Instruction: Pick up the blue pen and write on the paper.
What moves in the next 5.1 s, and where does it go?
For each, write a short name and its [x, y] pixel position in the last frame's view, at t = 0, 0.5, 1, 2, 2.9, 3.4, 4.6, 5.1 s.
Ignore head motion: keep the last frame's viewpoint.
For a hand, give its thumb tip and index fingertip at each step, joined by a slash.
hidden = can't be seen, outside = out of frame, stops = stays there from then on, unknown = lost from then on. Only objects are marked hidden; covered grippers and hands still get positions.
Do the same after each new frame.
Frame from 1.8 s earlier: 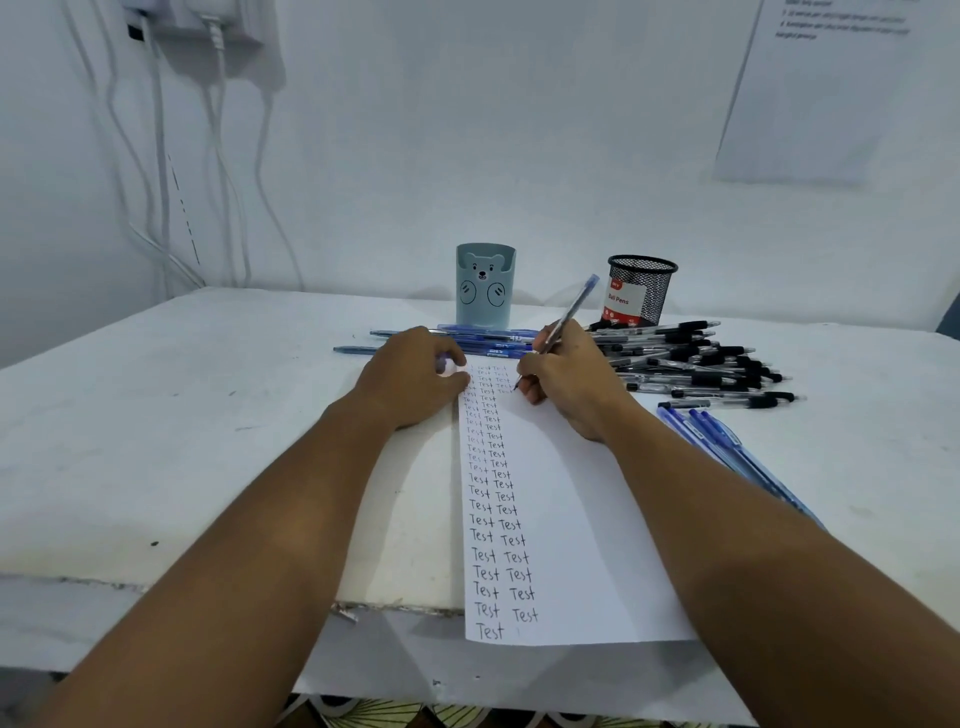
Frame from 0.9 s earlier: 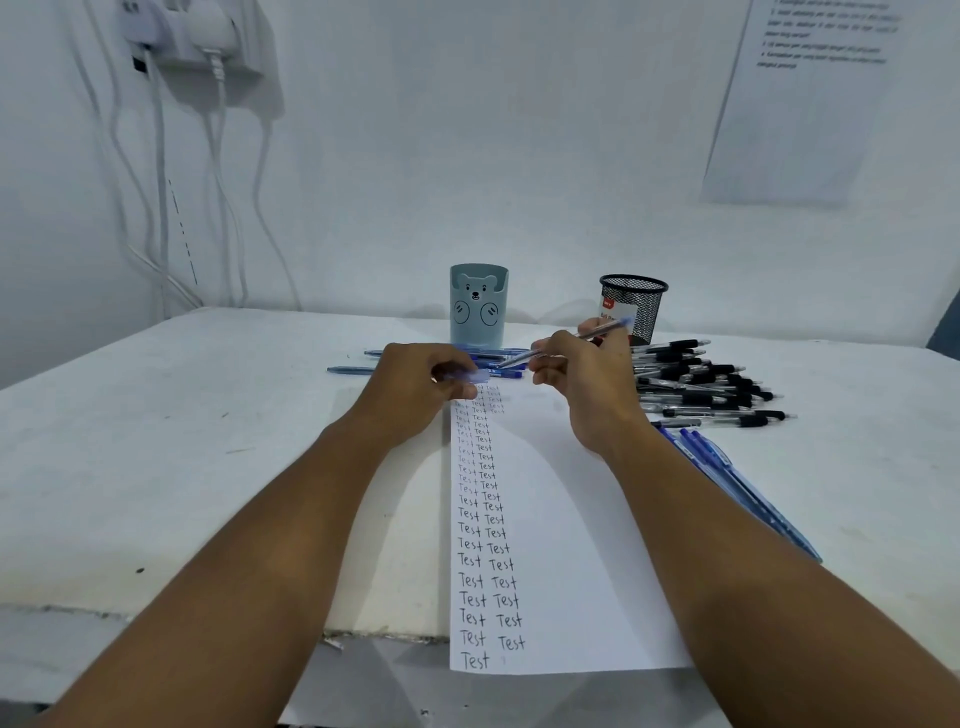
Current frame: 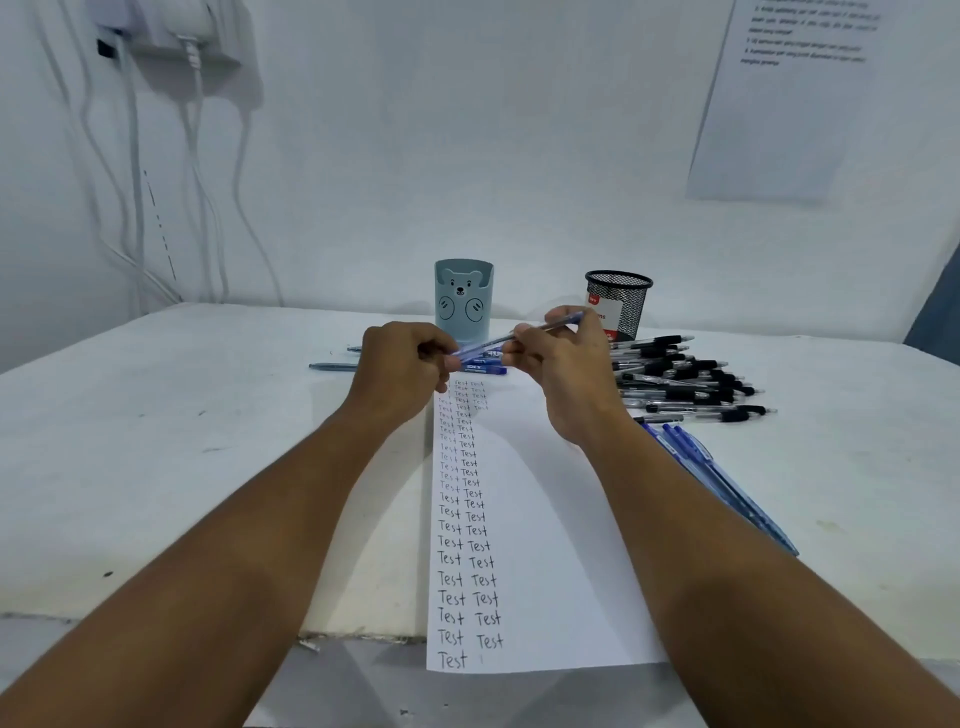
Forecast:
clear-barrelled blue pen: [518, 336] [560, 330] [574, 338] [679, 495] hidden hidden hidden hidden
translucent blue pen cap: [466, 354] [508, 349] [571, 391] [700, 531] hidden hidden hidden hidden
blue retractable pen: [355, 368] [390, 367] [399, 379] [456, 360] [458, 364] [476, 362] [605, 379] [533, 355]
left hand: [434, 362]/[450, 354] [366, 364]/[384, 353] [382, 367]/[388, 367] [445, 362]/[448, 354] [461, 364]/[470, 357] [456, 371]/[459, 369] [443, 392]/[444, 392] [440, 389]/[448, 394]
right hand: [520, 331]/[549, 318] [570, 314]/[594, 297] [565, 305]/[580, 259] [652, 426]/[646, 429] [560, 364]/[568, 356] [532, 360]/[527, 352] [596, 336]/[617, 327] [530, 330]/[538, 338]

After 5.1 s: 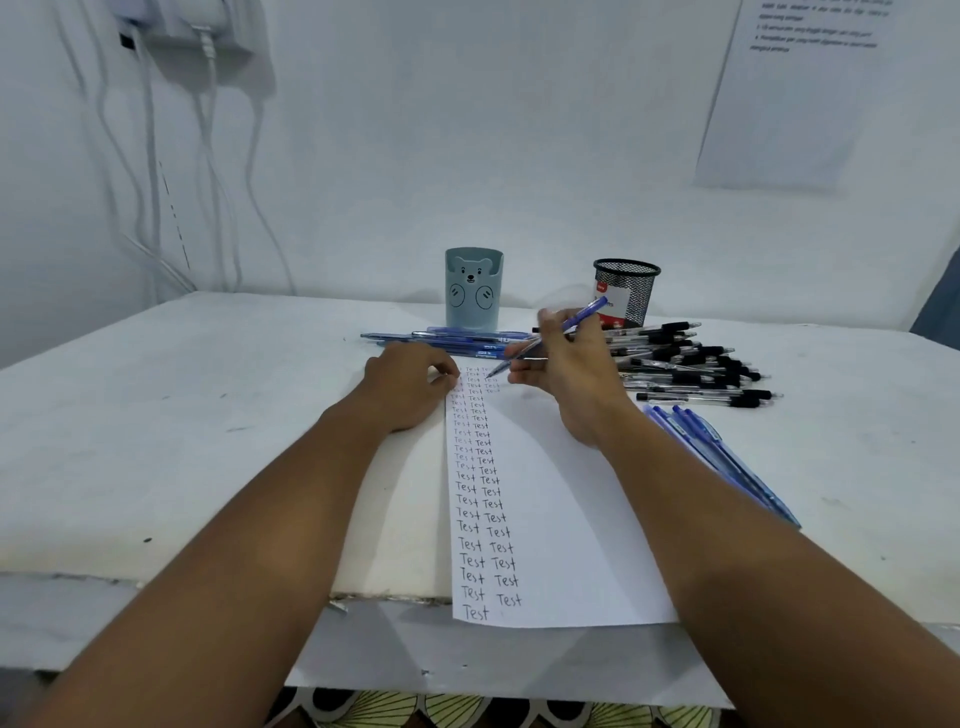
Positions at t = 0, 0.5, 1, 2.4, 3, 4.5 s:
blue retractable pen: [546, 338] [539, 339] [538, 340] [542, 339] [553, 340] [577, 335]
right hand: [542, 315]/[550, 323] [502, 375]/[520, 355] [502, 374]/[519, 356] [510, 376]/[524, 356] [515, 376]/[531, 356] [574, 299]/[562, 298]

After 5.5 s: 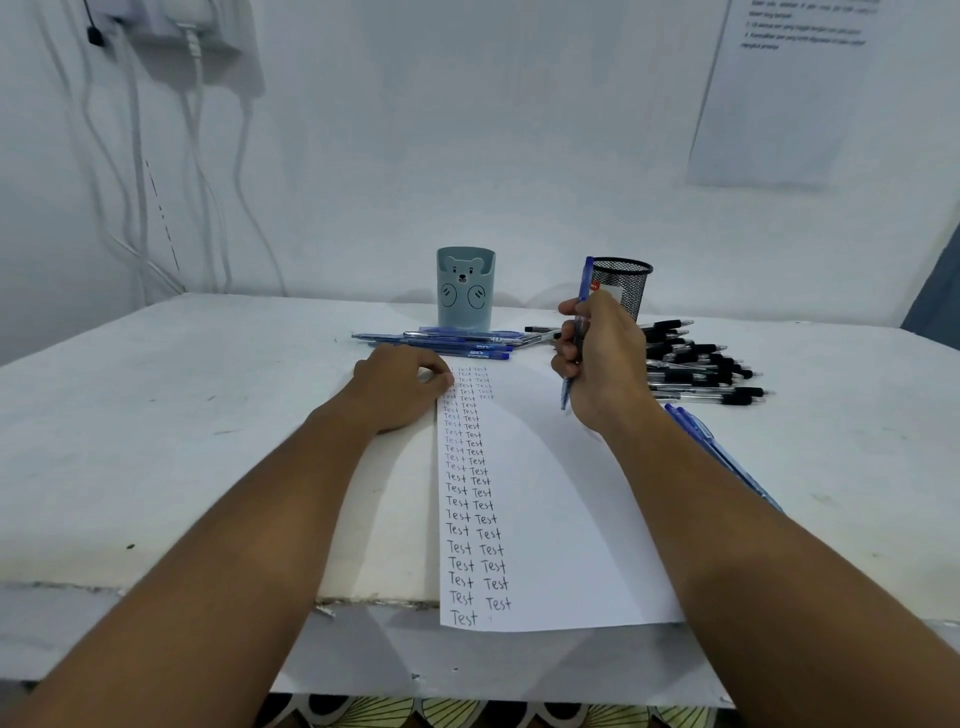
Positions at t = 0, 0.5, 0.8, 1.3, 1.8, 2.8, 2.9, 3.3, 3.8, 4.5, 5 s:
blue retractable pen: [578, 333] [626, 360] [682, 435] [678, 446] hidden hidden hidden hidden hidden hidden hidden
blue retractable pen: hidden hidden hidden [442, 349] [448, 349] [462, 321] [461, 317] [485, 302] [559, 327] [533, 336] [530, 343]
left hand: [449, 372]/[452, 378] [475, 385]/[458, 371] [474, 385]/[458, 372] [468, 380]/[459, 373] [428, 346]/[431, 351] [423, 331]/[420, 319] [419, 325]/[421, 322] [453, 335]/[435, 309] [460, 373]/[455, 372] stops
right hand: [576, 317]/[565, 314] [610, 321]/[614, 309] [653, 379]/[640, 378] [640, 382]/[651, 388] [521, 345]/[512, 345] [536, 305]/[521, 307] [534, 302]/[521, 301] [522, 278]/[515, 281] [563, 292]/[565, 280] [526, 318]/[536, 323] [495, 378]/[515, 355]

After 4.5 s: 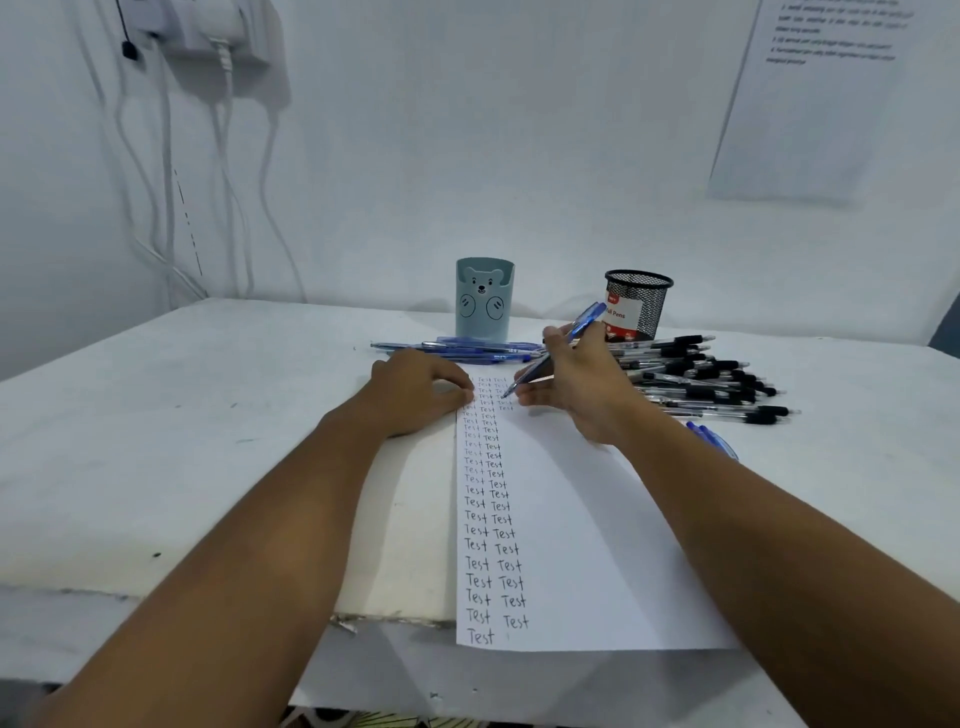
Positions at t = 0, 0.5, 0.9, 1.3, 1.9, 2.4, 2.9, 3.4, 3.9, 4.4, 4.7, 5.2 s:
blue retractable pen: [554, 350] [551, 357] [551, 357] [552, 359] [553, 356] [554, 356] [561, 357] [559, 359] [582, 339] [590, 337] [580, 343] [579, 334]
left hand: [474, 387]/[474, 384] [476, 387]/[475, 385] [475, 388]/[475, 385] [474, 388]/[474, 384] [475, 388]/[475, 385] [475, 389]/[475, 384] [475, 389]/[475, 384] [475, 390]/[476, 385] [462, 380]/[468, 377] [451, 370]/[471, 351] [454, 366]/[464, 343] [449, 361]/[456, 356]
right hand: [546, 331]/[556, 336] [514, 391]/[535, 368] [514, 389]/[534, 370] [515, 391]/[537, 371] [517, 390]/[535, 372] [520, 392]/[539, 371] [525, 392]/[546, 369] [523, 393]/[543, 369] [572, 311]/[562, 343] [591, 294]/[570, 307] [571, 304]/[560, 314] [561, 304]/[560, 322]

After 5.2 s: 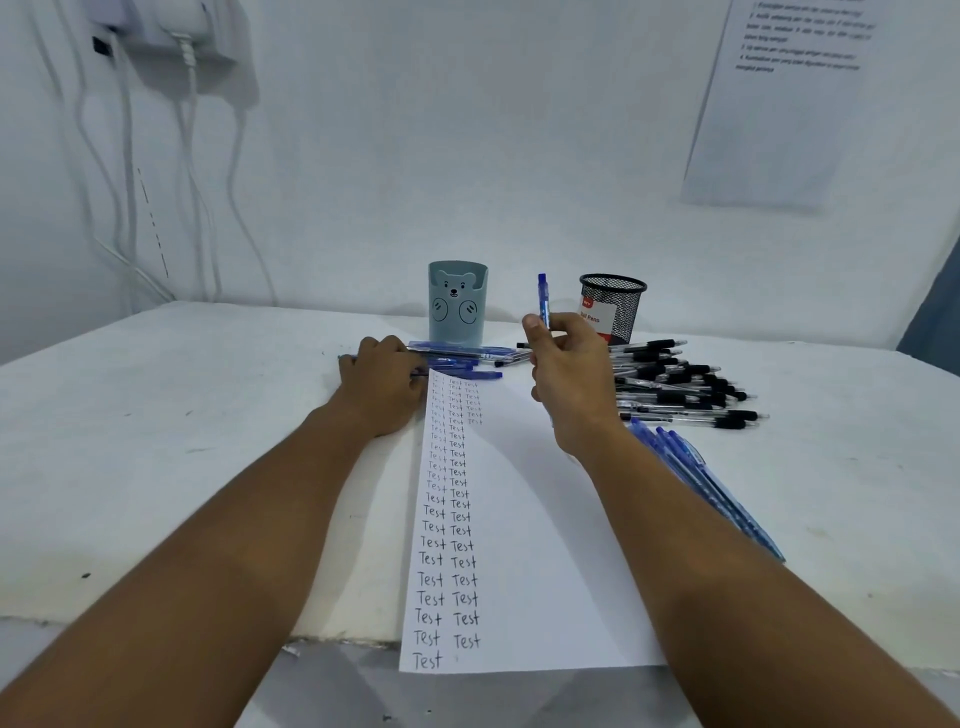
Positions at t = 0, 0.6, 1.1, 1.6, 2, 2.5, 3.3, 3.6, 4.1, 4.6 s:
blue retractable pen: [546, 339] [596, 385] [649, 441] [668, 489] hidden hidden hidden hidden hidden hidden
blue retractable pen: [438, 369] [435, 331] [462, 376] [460, 376] [463, 375] [490, 368] [584, 373] [586, 391] [543, 364] [531, 365]
left hand: [419, 367]/[427, 362] [396, 338]/[415, 332] [430, 381]/[446, 382] [433, 382]/[446, 378] [432, 378]/[449, 372] [448, 376]/[461, 365] [432, 396]/[448, 387] [431, 400]/[446, 396] stops
right hand: [529, 308]/[528, 326] [581, 347]/[576, 329] [625, 405]/[599, 363] [636, 430]/[639, 428] [592, 399]/[596, 396] [526, 358]/[528, 346] [599, 340]/[604, 306] [581, 353]/[600, 322] [561, 333]/[551, 351] [485, 402]/[508, 377]

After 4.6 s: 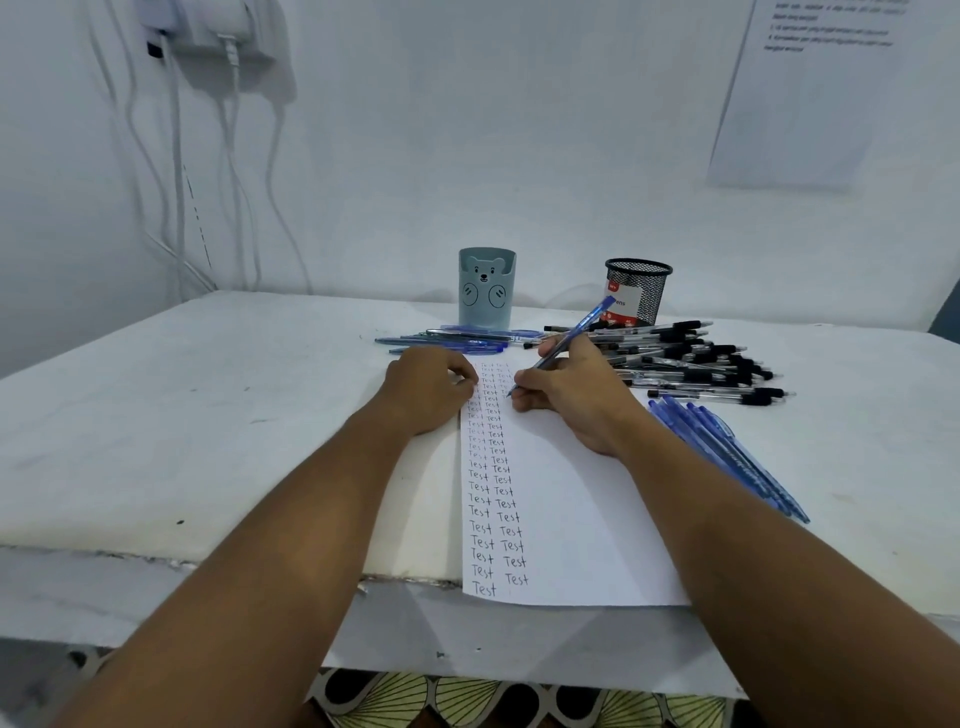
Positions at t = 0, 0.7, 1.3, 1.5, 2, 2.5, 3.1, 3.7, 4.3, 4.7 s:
blue retractable pen: [562, 344] [552, 347] [554, 345] [554, 346] [557, 344] [563, 344] [575, 343] [590, 343] [578, 354] [581, 347]
left hand: [469, 378]/[478, 378] [469, 378]/[478, 379] [468, 379]/[478, 380] [468, 379]/[478, 380] [469, 379]/[479, 380] [468, 378]/[477, 380] [466, 378]/[476, 378] [446, 362]/[454, 344] [423, 357]/[422, 353] [409, 341]/[415, 332]
right hand: [518, 379]/[540, 356] [517, 385]/[533, 362] [521, 385]/[536, 363] [521, 386]/[535, 364] [523, 383]/[539, 362] [529, 382]/[543, 361] [537, 373]/[554, 354] [580, 318]/[562, 326] [575, 316]/[553, 320] [578, 313]/[553, 321]

